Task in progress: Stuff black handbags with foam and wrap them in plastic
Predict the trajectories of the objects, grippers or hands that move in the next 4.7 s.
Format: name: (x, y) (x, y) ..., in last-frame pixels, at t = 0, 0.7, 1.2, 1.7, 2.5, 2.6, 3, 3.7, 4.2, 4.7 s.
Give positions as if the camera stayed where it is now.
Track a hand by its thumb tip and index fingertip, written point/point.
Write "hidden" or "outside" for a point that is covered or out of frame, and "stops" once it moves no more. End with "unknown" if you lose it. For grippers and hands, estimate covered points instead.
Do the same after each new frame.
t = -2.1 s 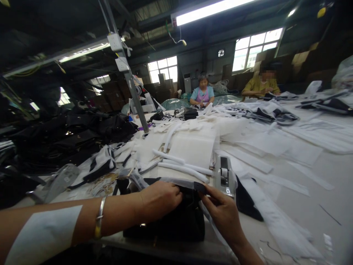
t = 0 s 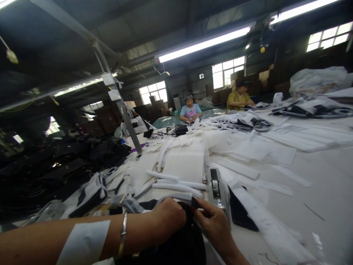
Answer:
black handbag with strap: (168, 243) (170, 237) (165, 246) (165, 244) (164, 245) (163, 246) (160, 246) (151, 257) (140, 253) (137, 247)
left hand: (176, 215)/(180, 218) (175, 214)/(181, 209) (176, 209)/(179, 210) (177, 219)/(181, 223) (176, 225)/(176, 227) (175, 226)/(174, 227) (179, 224)/(179, 218) (174, 221)/(175, 226) (105, 249)/(112, 242) (120, 206)/(129, 201)
right hand: (192, 207)/(188, 197) (192, 204)/(189, 193) (191, 206)/(188, 197) (192, 210)/(189, 200) (192, 209)/(188, 199) (191, 209)/(188, 199) (190, 204)/(187, 197) (187, 208)/(187, 198) (181, 230)/(188, 196) (180, 191)/(180, 196)

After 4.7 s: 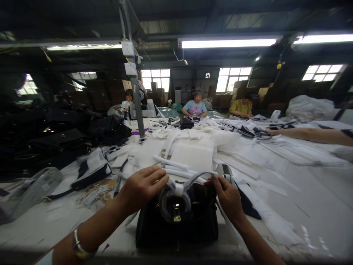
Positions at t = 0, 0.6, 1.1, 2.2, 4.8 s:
black handbag with strap: (178, 219) (175, 204) (175, 206) (170, 210) hidden
left hand: (163, 181)/(169, 178) (159, 155)/(158, 158) (155, 171)/(155, 172) (161, 193)/(164, 182) unknown
right hand: (213, 178)/(207, 182) (190, 160)/(188, 169) unknown

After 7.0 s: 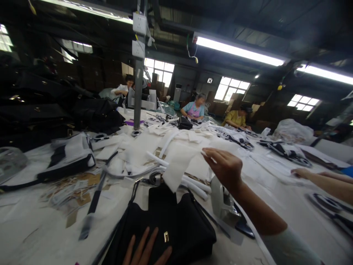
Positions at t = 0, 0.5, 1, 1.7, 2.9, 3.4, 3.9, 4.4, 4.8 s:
black handbag with strap: (163, 232) hidden hidden (162, 218) (160, 227) stops
thin white foam sheet: (181, 162) (188, 156) (192, 158) (156, 233) (164, 230) (164, 229) (167, 225) (166, 225) (165, 229)
right hand: (205, 157)/(202, 154) (187, 165)/(189, 162) (183, 180)/(180, 178) outside/(158, 243) outside/(164, 240) outside/(165, 240) outside/(172, 226) (178, 250)/(171, 224) (183, 253)/(170, 229)

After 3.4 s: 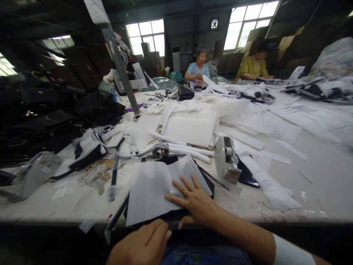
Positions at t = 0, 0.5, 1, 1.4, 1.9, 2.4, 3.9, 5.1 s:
thin white foam sheet: (165, 189) (168, 187) (168, 186) (167, 189) (166, 190) (166, 189) (166, 180) (167, 179)
left hand: (165, 224)/(172, 214) (163, 206)/(169, 190) (164, 202)/(171, 188) (162, 205)/(169, 189) (162, 205)/(170, 191) (163, 204)/(171, 192) unknown
right hand: (178, 232)/(167, 196) (178, 213)/(171, 186) (179, 202)/(172, 185) (183, 204)/(170, 189) (182, 204)/(171, 196) (180, 203)/(169, 191) (183, 182)/(177, 175) (173, 169)/(171, 167)

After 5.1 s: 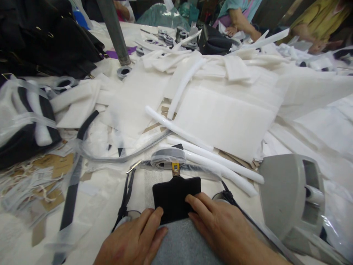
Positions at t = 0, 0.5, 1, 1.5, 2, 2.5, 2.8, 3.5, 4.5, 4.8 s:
black handbag with strap: (176, 217) (177, 219) (180, 235) outside outside outside outside outside outside outside
thin white foam sheet: (179, 243) (176, 235) (177, 242) (176, 247) (179, 233) (177, 237) (178, 236) (171, 237) (167, 236) (167, 236)
right hand: (192, 210)/(185, 199) (197, 244)/(190, 229) (195, 243)/(188, 227) outside/(188, 244) (182, 190)/(179, 171) outside outside outside outside outside

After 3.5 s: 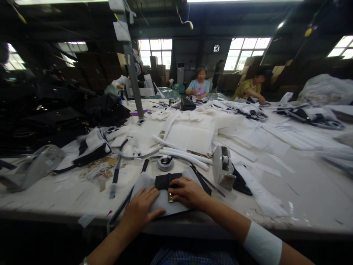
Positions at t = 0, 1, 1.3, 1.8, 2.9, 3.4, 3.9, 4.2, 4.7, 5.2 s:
white foam strip: (238, 149) (238, 149) (238, 149) (238, 149) (238, 149) (238, 149) (241, 142) (216, 138) (163, 196) (164, 196)
left hand: (163, 210)/(162, 192) (160, 210)/(173, 197) (161, 210)/(172, 198) (161, 209)/(170, 199) (162, 207)/(177, 200) unknown
right hand: (172, 200)/(168, 192) (170, 195)/(170, 195) (169, 196)/(171, 195) (186, 211)/(180, 191) (193, 160)/(192, 160) (237, 150)/(239, 147) (248, 148)/(248, 146) (232, 152)/(230, 143) (187, 201)/(171, 192) (185, 206)/(168, 196)

